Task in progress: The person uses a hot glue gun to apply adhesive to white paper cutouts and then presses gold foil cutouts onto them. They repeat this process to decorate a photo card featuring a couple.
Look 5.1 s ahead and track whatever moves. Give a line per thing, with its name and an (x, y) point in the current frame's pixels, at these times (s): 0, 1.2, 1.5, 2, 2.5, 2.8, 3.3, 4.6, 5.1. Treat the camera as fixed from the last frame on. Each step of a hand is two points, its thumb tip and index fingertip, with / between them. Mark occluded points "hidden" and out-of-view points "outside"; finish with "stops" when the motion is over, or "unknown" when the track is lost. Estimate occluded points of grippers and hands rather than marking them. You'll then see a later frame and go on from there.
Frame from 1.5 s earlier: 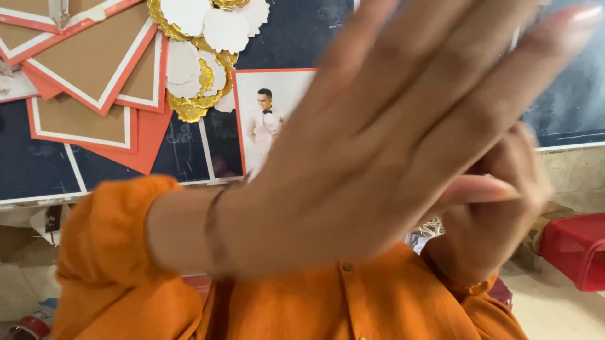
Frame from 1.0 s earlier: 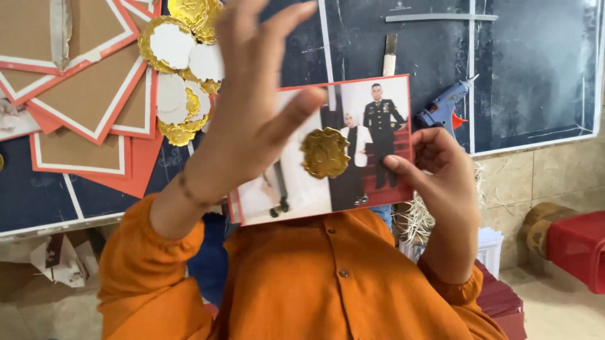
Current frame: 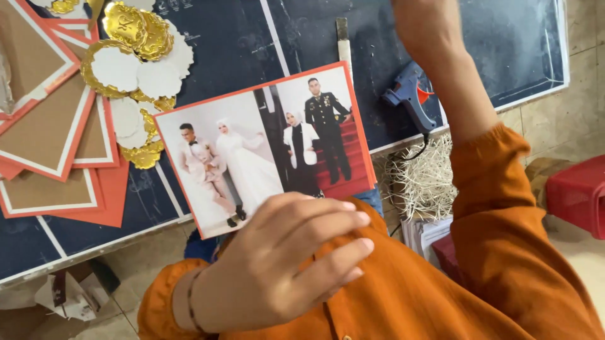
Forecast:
blue hot glue gun: (410, 93) (436, 151) (424, 156) (431, 185) (421, 156) (414, 138) (455, 130) (485, 103) (478, 111)
translucent glue stick: hidden hidden (603, 249) (600, 257) (599, 245) outside (562, 289) hidden hidden
gold foil seal with white back: hidden hidden hidden hidden hidden hidden hidden (123, 81) (92, 87)
left hand: (357, 269)/(360, 245) (463, 208)/(462, 182) (463, 208)/(450, 180) (467, 219)/(457, 198) (459, 205)/(432, 185) (458, 192)/(430, 172) (450, 198)/(434, 162) (99, 41)/(81, 54) (67, 100)/(113, 126)

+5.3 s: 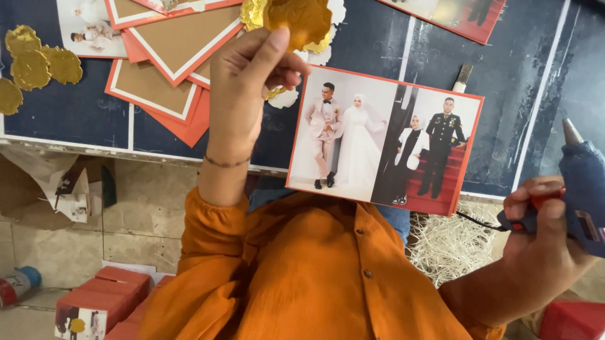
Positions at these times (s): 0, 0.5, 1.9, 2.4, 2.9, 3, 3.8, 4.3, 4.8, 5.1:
blue hot glue gun: (583, 192) (511, 242) (482, 219) (505, 223) (507, 209) (505, 209) (492, 211) (571, 131) (522, 120) (522, 120)
translucent glue stick: hidden outside (578, 334) (554, 331) (593, 328) (593, 326) (591, 324) (539, 228) (486, 146) (486, 146)
gold foil seal with white back: (298, 21) (395, 126) (417, 131) (413, 128) (417, 137) (418, 137) (416, 124) (393, 106) (400, 108) (425, 139)
left hand: (284, 33)/(290, 64) (384, 140)/(362, 99) (406, 149)/(379, 139) (400, 145)/(373, 136) (408, 151)/(381, 142) (408, 152)/(381, 144) (405, 140)/(376, 132) (386, 123)/(357, 108) (387, 127)/(372, 116) (409, 152)/(392, 147)
right hand: (551, 196)/(556, 157) (478, 248)/(495, 220) (449, 222)/(469, 214) (472, 224)/(477, 205) (474, 213)/(485, 216) (473, 211)/(484, 214) (462, 212)/(483, 223) (542, 135)/(572, 147) (548, 162)/(573, 127) (409, 169)/(428, 157)

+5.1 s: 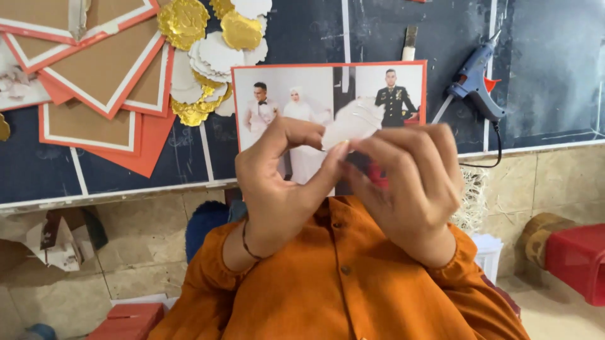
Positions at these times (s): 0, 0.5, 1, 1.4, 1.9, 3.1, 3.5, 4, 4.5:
gold foil seal with white back: (353, 125) (348, 118) (337, 126) (337, 129) (335, 129) (333, 128) (331, 129) (340, 132) (347, 134)
left hand: (341, 143)/(323, 141) (317, 131)/(311, 125) (310, 126)/(302, 137) (313, 128)/(301, 143) (313, 129)/(298, 144) (317, 135)/(295, 144) (320, 144)/(290, 148) (435, 127)/(432, 24) outside
right hand: (341, 161)/(361, 143) (371, 127)/(376, 127) (355, 130)/(363, 130) (357, 133)/(364, 138) (354, 131)/(365, 140) (351, 129)/(369, 123) (354, 127)/(340, 107) (455, 103)/(463, 87) (418, 134)/(428, 132)

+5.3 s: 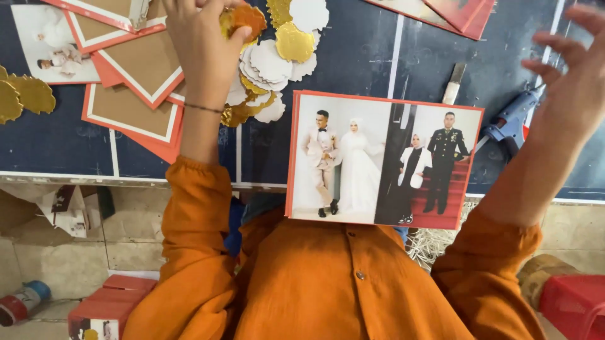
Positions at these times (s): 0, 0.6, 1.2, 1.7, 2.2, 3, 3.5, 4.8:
blue hot glue gun: (512, 118) (518, 120) (513, 121) (511, 118) (517, 119) (578, 127) (601, 194) (487, 232)
translucent glue stick: (480, 144) (481, 148) (484, 143) hidden hidden (517, 179) (571, 334) outside
gold foil seal with white back: (244, 23) (300, 71) (217, 103) hidden hidden hidden hidden hidden
gold foil seal with white back: hidden hidden hidden hidden hidden (205, 23) (297, 126) (405, 185)
left hand: (248, 19)/(231, 10) (284, 64)/(278, 67) (213, 107)/(196, 90) unknown
right hand: (601, 29)/(577, 13) (508, 161)/(532, 143) (508, 153)/(528, 140) (511, 147)/(524, 140) (514, 150)/(541, 126) (557, 152)/(575, 142) (603, 196)/(585, 197) (469, 246)/(471, 227)

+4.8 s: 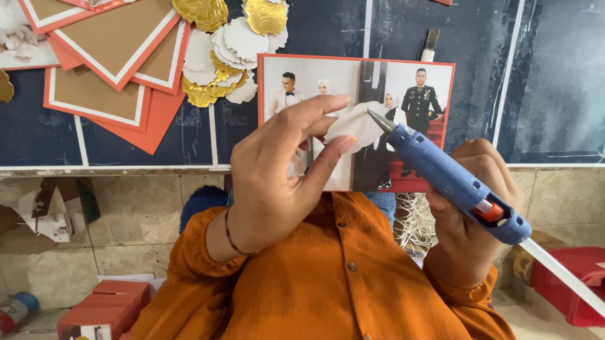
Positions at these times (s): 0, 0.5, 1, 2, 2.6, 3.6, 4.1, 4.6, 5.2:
blue hot glue gun: (452, 179) (437, 184) (447, 176) (442, 173) (510, 78) (490, 82) stops
translucent glue stick: (562, 276) (552, 275) (559, 272) (552, 263) (460, 116) (458, 105) stops
gold foil seal with white back: (357, 127) (337, 110) (336, 114) (331, 108) (333, 93) (380, 117) (361, 123) stops
left hand: (348, 139)/(339, 107) (324, 120)/(319, 92) (325, 121)/(321, 96) (317, 117)/(309, 88) (315, 102)/(302, 74) (349, 123)/(340, 110) (338, 126)/(328, 132) (337, 128)/(321, 139) (338, 130)/(321, 139)
right hand: (432, 192)/(438, 178) (421, 191)/(431, 188) (425, 184)/(436, 176) (430, 185)/(436, 178) (505, 114)/(516, 98) (397, 126)/(403, 129) (377, 121)/(385, 134) (371, 121)/(384, 136) (372, 120)/(384, 137)

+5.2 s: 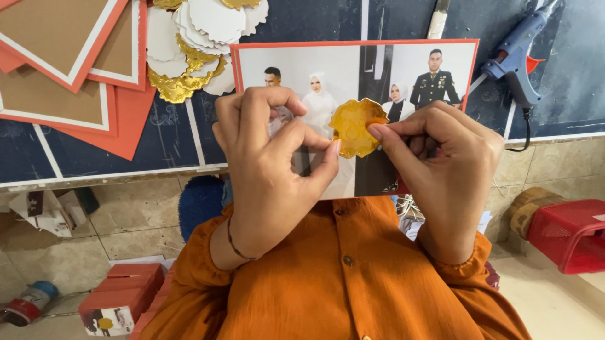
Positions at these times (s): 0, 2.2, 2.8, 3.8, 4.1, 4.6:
red-bordered couple photo card: (356, 121) (386, 116) outside outside stops
gold foil seal with white back: (358, 127) (382, 121) hidden hidden hidden hidden
gold foil seal with white back: hidden hidden outside (344, 116) (391, 99) (388, 122)
gold foil seal with white back: hidden hidden outside (278, 122) (175, 82) (197, 86)
left hand: (335, 137)/(316, 153) outside outside (274, 93)/(254, 96) (150, 30)/outside (372, 150)/(357, 145)
right hand: (375, 119)/(390, 140) (462, 127)/(463, 131) outside (357, 122)/(380, 127) (406, 100)/(414, 118) (391, 186)/(419, 140)

